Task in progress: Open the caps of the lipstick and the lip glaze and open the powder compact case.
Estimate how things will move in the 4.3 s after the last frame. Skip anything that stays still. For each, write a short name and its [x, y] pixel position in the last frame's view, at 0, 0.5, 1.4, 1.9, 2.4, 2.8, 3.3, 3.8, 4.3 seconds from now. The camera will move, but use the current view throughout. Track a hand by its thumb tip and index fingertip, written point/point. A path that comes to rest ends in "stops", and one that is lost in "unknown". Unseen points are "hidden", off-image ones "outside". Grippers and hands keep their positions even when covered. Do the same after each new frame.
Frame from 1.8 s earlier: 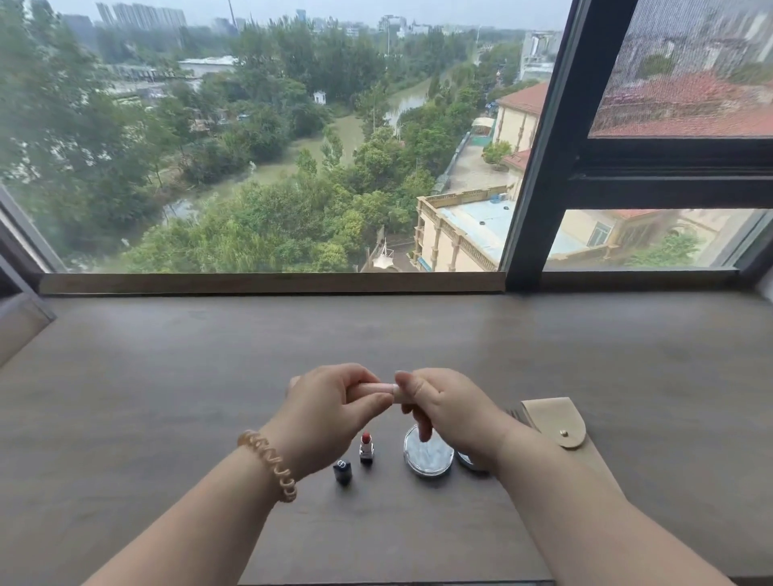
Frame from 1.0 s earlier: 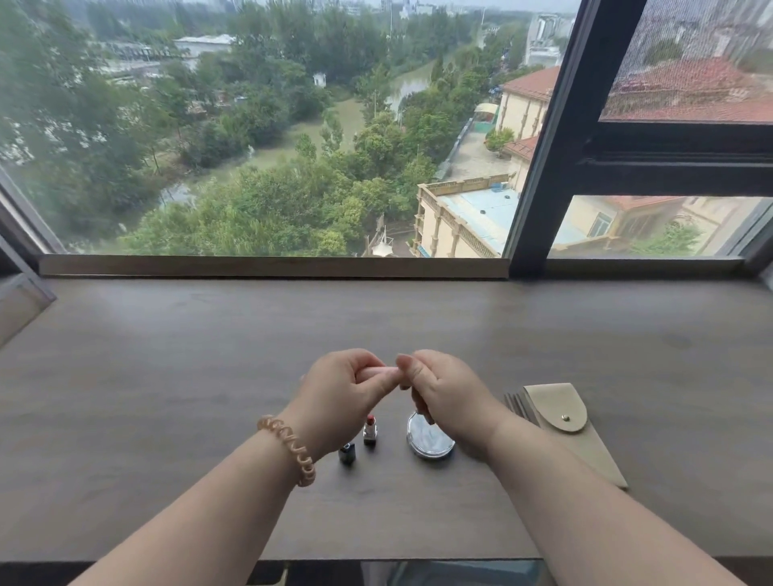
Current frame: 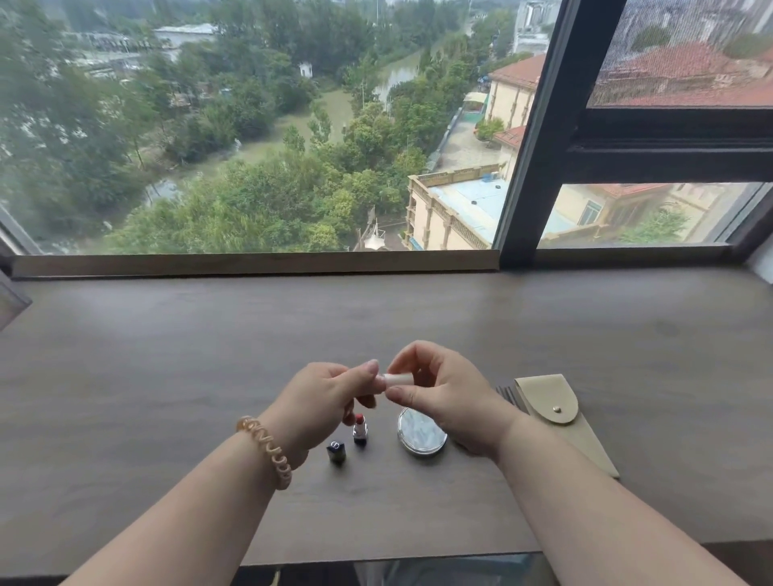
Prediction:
pink lip glaze tube: [376, 381] [371, 381] [322, 420] [360, 445] [362, 442] [363, 451] stops
lip glaze cap with applicator: [399, 379] [399, 377] [415, 402] [378, 436] [379, 440] stops
clear-lidded compact with black puff: [422, 431] [422, 431] [422, 431] [422, 431] [422, 431] [422, 431] [422, 431] [436, 391] [483, 363]
left hand: [376, 360]/[387, 389] [366, 353]/[384, 382] [347, 427]/[342, 427] [365, 446]/[360, 448] [368, 443]/[358, 444] [370, 458]/[359, 458] [379, 449]/[353, 422] [408, 404]/[386, 363] [497, 357]/[512, 363]
right hand: [382, 390]/[389, 377] [394, 387]/[393, 376] [402, 404]/[416, 405] [376, 441]/[380, 434] [377, 445]/[385, 441] [379, 444]/[385, 441] [411, 454]/[416, 388] [441, 409]/[436, 372] [529, 389]/[494, 326]

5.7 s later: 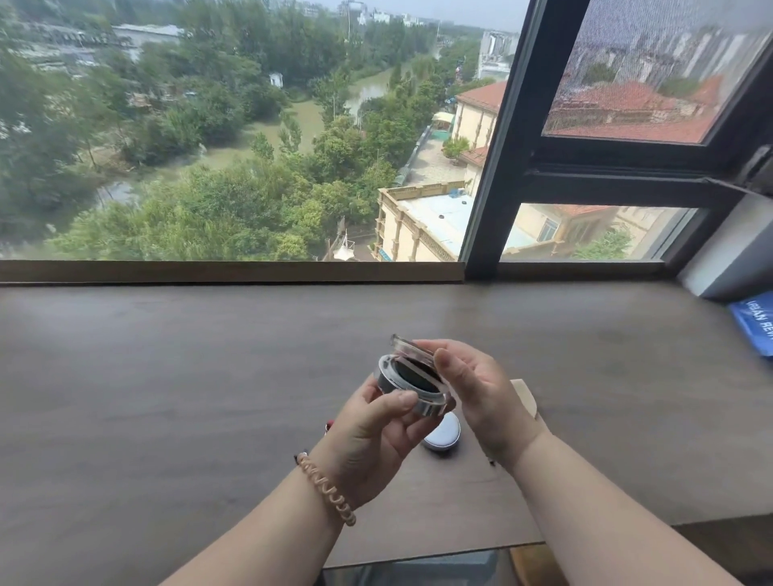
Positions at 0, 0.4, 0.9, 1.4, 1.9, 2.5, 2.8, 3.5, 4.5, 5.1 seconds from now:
clear-lidded compact with black puff: [412, 381] [429, 412] [419, 445] [398, 450] [396, 453] [405, 434] stops
silver compact with white puff: [442, 434] [442, 434] [442, 434] [442, 434] [437, 424] [455, 402] [460, 376] [435, 392] [474, 418] [460, 444]
left hand: [430, 398]/[435, 362] [430, 453]/[426, 397] [415, 469]/[421, 463] [398, 465]/[399, 461] [396, 467]/[397, 476] [466, 420]/[434, 407] [488, 395]/[447, 370] [464, 404]/[442, 384] [471, 426]/[484, 409] [450, 459]/[457, 459]
right hand: [430, 353]/[409, 351] [462, 337]/[433, 355] [423, 380]/[410, 406] [425, 404]/[419, 402] [434, 440]/[434, 399] [465, 412]/[454, 402] [470, 388]/[455, 380] [452, 407]/[438, 383] [494, 345]/[482, 380] [470, 395]/[469, 392]

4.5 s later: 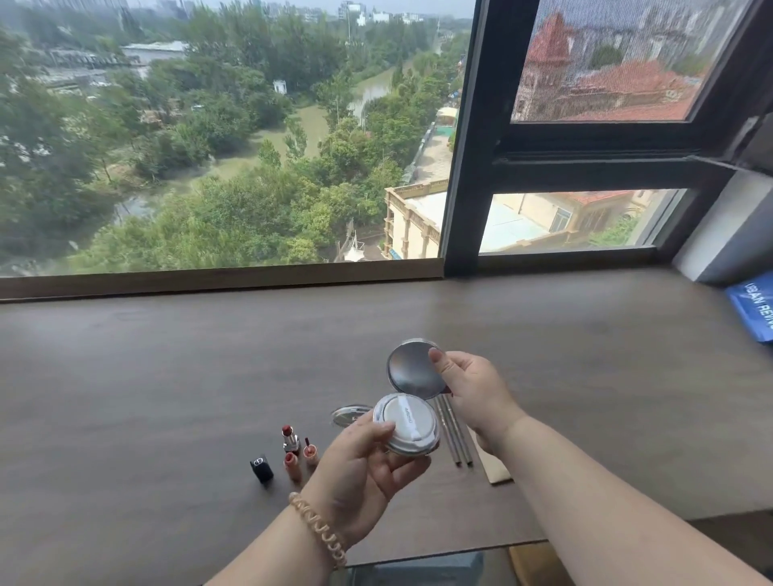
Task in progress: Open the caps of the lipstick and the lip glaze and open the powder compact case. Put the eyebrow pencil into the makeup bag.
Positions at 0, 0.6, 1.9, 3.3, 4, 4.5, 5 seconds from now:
silver compact with white puff: [406, 420] [416, 442] [462, 425] stops
slim brown eyebrow pencil: [448, 433] [448, 433] [440, 335] [552, 359] [505, 429] [468, 400] [473, 412]
dark gray eyebrow pencil: [460, 433] [460, 433] [460, 433] [460, 433] [460, 433] [460, 433] [459, 411]
brown eyebrow pencil cap: hidden hidden hidden [503, 373] [446, 423] [441, 429] [438, 428]
left hand: [401, 429]/[420, 411] [405, 462]/[410, 461] [417, 394]/[404, 360] [501, 371]/[501, 400] [447, 425]/[441, 430] [440, 429]/[426, 441] [438, 433]/[430, 445]
right hand: [425, 344]/[428, 380] [427, 395]/[428, 392] [465, 351]/[470, 361] [501, 345]/[497, 361] [467, 463]/[458, 424] [458, 472]/[453, 430] [459, 443]/[472, 445]

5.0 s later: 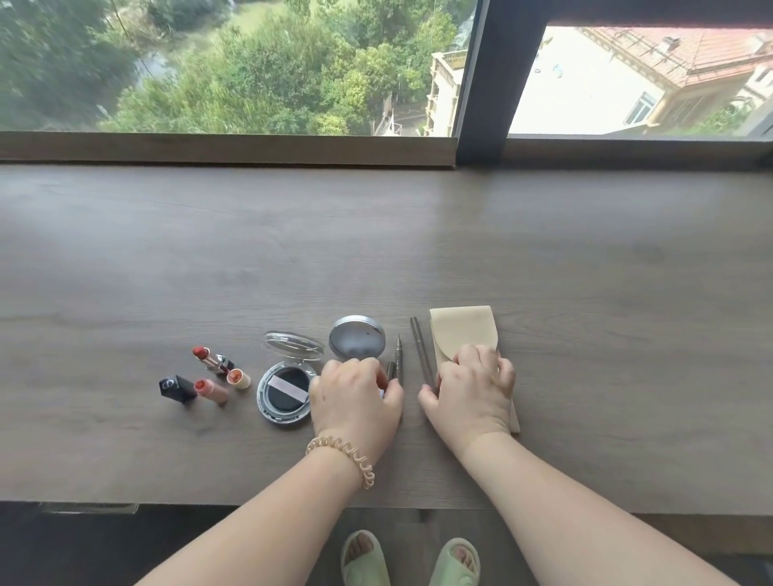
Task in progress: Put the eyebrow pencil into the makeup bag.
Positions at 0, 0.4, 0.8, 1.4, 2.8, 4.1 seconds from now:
dark gray eyebrow pencil: [423, 352] [425, 309] [475, 290] [693, 312] [455, 371] [455, 371]
beige makeup pouch: [467, 342] [467, 342] [467, 342] [467, 342] [467, 369] [500, 385]
left hand: [392, 374]/[380, 387] [392, 331]/[389, 266] [437, 316]/[397, 337] [375, 333]/[354, 368] [419, 365]/[410, 375] [526, 420]/[519, 386]
right hand: [423, 385]/[440, 387] [446, 335]/[456, 343] [511, 255]/[489, 267] [682, 288]/[663, 300] [464, 377]/[508, 362] [641, 227]/[620, 277]

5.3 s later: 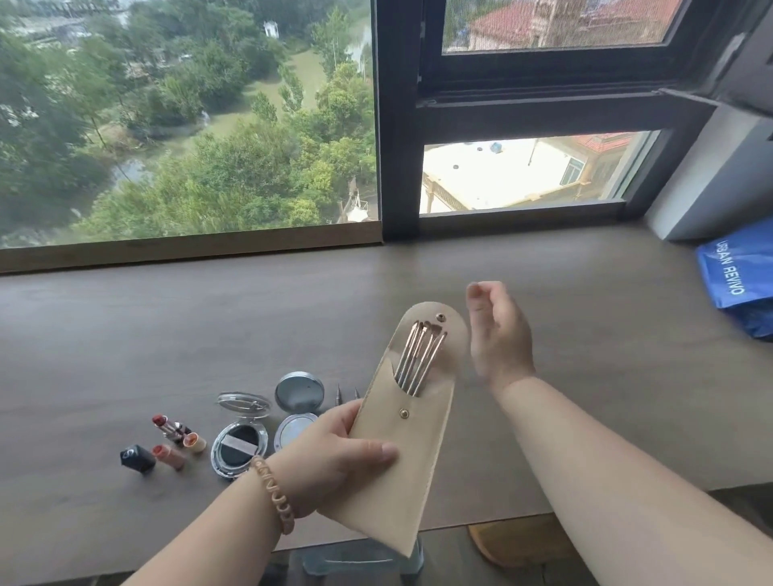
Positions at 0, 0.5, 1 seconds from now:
bunch of small makeup brushes: [418, 358] [412, 382] [404, 379]
left hand: [397, 458]/[400, 424] [408, 446]/[383, 440] [408, 435]/[374, 431]
right hand: [470, 286]/[465, 301] [425, 418]/[427, 389] [414, 414]/[415, 391]

